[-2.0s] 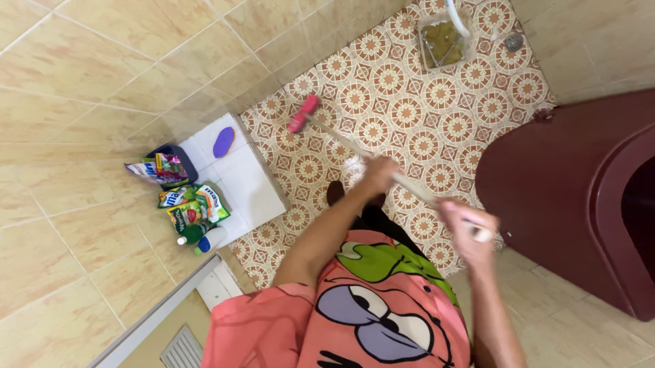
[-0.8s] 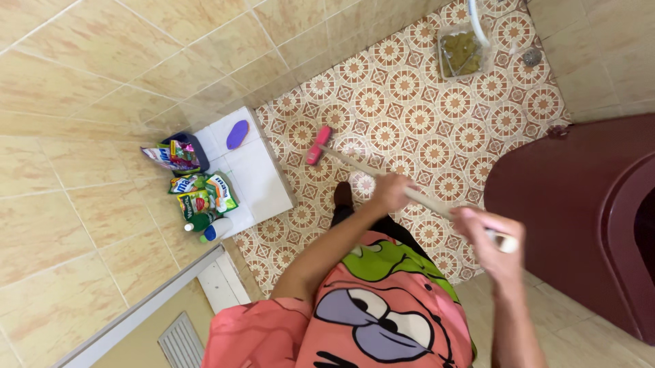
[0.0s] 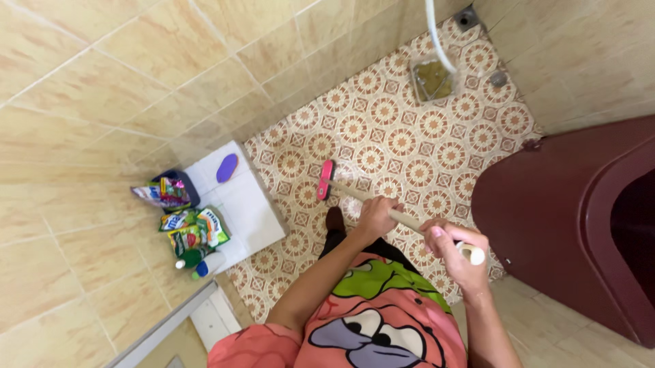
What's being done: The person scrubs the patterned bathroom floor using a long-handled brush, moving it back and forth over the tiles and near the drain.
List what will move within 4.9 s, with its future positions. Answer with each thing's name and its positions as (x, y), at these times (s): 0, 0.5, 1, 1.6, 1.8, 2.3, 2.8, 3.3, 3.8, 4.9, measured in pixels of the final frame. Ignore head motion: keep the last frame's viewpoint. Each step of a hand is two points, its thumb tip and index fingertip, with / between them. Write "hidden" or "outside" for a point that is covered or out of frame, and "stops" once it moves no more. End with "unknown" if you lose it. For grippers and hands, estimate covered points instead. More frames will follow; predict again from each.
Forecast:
long-handled pink scrub brush: (399, 216) (406, 212) (458, 221) (397, 202) (363, 210) (437, 226) (366, 213) (360, 227) (419, 234) (342, 217)
left hand: (403, 205)/(396, 215) (407, 210)/(406, 211) (452, 226)/(460, 228) (396, 207)/(400, 203) (368, 212)/(365, 210) (439, 232)/(446, 229) (373, 212)/(374, 214) (366, 229)/(363, 231) (420, 242)/(423, 241) (348, 223)/(347, 221)
right hand: (435, 228)/(436, 253) (453, 214)/(451, 236) (519, 232)/(506, 242) (455, 211)/(448, 231) (407, 237)/(408, 252) (495, 246)/(483, 278) (413, 230)/(401, 250) (393, 275)/(398, 291) (469, 262)/(464, 289) (386, 245)/(386, 259)

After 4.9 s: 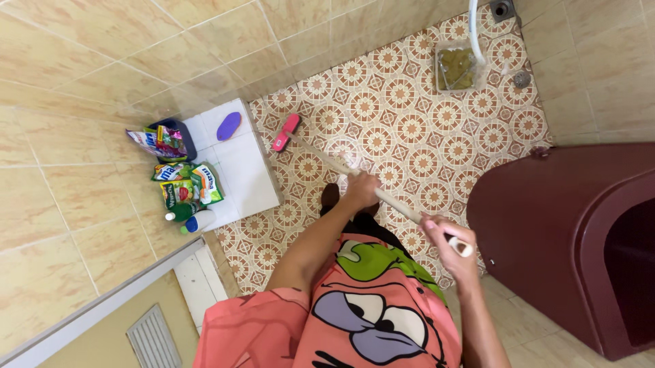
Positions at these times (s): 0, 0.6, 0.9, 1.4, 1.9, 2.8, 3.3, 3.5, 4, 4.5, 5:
long-handled pink scrub brush: (376, 190) (441, 205) (411, 195) (370, 175) (437, 200) (360, 177) (452, 206) (458, 202) (387, 179) (377, 184) (428, 200)
left hand: (377, 196)/(376, 193) (435, 211)/(435, 212) (407, 198)/(411, 196) (370, 180)/(372, 178) (433, 206)/(434, 207) (366, 179)/(367, 179) (448, 209)/(449, 211) (451, 209)/(458, 207) (389, 180)/(388, 181) (378, 188)/(380, 186) (424, 202)/(427, 204)
right hand: (428, 224)/(425, 238) (514, 230)/(502, 252) (472, 213)/(459, 233) (424, 202)/(415, 217) (506, 237)/(489, 255) (408, 204)/(405, 218) (512, 237)/(507, 262) (524, 226)/(512, 255) (434, 193)/(425, 202) (423, 213)/(424, 228) (464, 233)/(471, 252)

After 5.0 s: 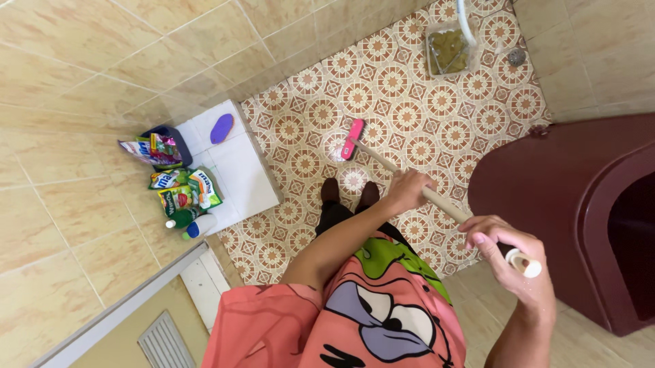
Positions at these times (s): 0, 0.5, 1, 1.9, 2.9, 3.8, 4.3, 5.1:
long-handled pink scrub brush: (433, 197) (357, 190) (422, 205) (358, 190) (403, 197) (385, 200) (337, 170) (390, 181)
left hand: (428, 198)/(432, 199) (360, 192)/(361, 190) (420, 210)/(417, 208) (360, 189)/(359, 188) (403, 197)/(405, 193) (387, 201)/(391, 199) (341, 170)/(341, 171) (388, 187)/(389, 185)
right hand: (473, 233)/(481, 252) (403, 221)/(407, 235) (474, 247)/(474, 264) (406, 212)/(406, 232) (461, 219)/(450, 248) (446, 221)/(437, 249) (383, 202)/(382, 216) (448, 208)/(435, 229)

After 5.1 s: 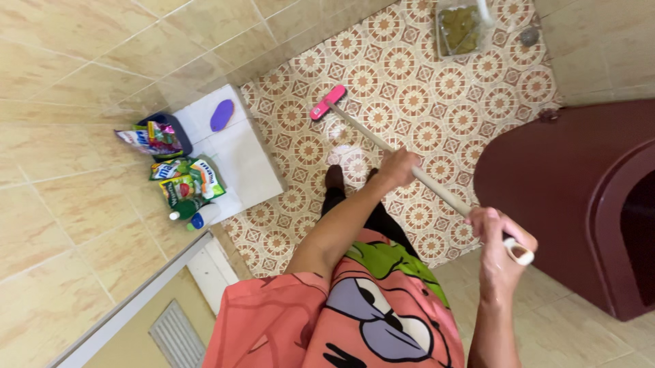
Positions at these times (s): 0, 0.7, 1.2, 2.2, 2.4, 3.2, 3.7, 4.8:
long-handled pink scrub brush: (420, 174) (412, 197) (425, 194) (498, 185) (484, 175) (441, 167) (395, 182) (379, 182)
left hand: (412, 178)/(413, 176) (405, 198)/(408, 196) (418, 191)/(424, 187) (488, 179)/(485, 180) (467, 174)/(472, 170) (428, 167)/(432, 163) (385, 181)/(390, 179) (373, 178)/(372, 177)
right hand: (492, 210)/(477, 230) (476, 240)/(469, 251) (495, 227)/(488, 254) (584, 214)/(572, 253) (562, 191)/(561, 231) (498, 169)/(504, 201) (464, 197)/(457, 218) (448, 200)/(440, 217)

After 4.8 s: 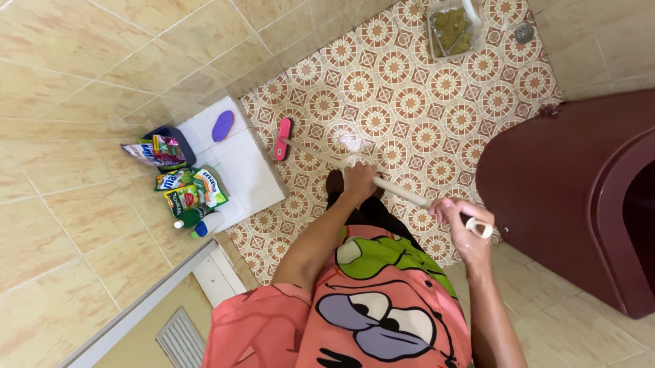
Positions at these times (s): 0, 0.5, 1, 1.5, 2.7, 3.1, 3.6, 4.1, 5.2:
long-handled pink scrub brush: (381, 183) (454, 186) (402, 164) (399, 174) (377, 162) (446, 177) (370, 157) (452, 178) (416, 181)
left hand: (376, 179)/(375, 178) (445, 186)/(447, 181) (394, 164)/(394, 158) (410, 169)/(396, 175) (376, 160)/(372, 161) (433, 174)/(441, 171) (368, 158)/(372, 151) (439, 174)/(444, 176) (410, 172)/(411, 175)
right hand: (448, 198)/(441, 217) (532, 204)/(521, 239) (472, 173)/(455, 197) (444, 200)/(444, 222) (429, 190)/(423, 193) (518, 192)/(497, 223) (420, 175)/(413, 189) (518, 203)/(509, 236) (483, 221)/(475, 221)

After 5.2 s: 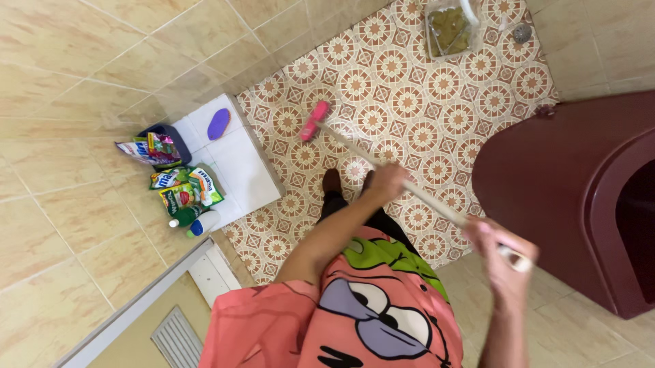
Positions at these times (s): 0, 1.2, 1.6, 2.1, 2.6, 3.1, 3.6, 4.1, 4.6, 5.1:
long-handled pink scrub brush: (413, 189) (401, 193) (451, 200) (368, 180) (442, 191) (427, 186) (389, 182) (480, 183) (418, 171) (525, 173)
left hand: (408, 181)/(409, 184) (394, 188)/(395, 191) (443, 200)/(443, 200) (363, 178)/(367, 176) (434, 187)/(434, 188) (420, 178)/(422, 180) (382, 176)/(383, 176) (467, 180)/(466, 178) (408, 168)/(411, 167) (505, 174)/(507, 173)
right hand: (482, 226)/(474, 227) (464, 219)/(458, 240) (515, 225)/(503, 256) (425, 208)/(416, 221) (507, 223)/(490, 244) (509, 216)/(489, 241) (442, 216)/(434, 220) (566, 201)/(541, 229) (485, 184)/(478, 200) (631, 183)/(610, 212)

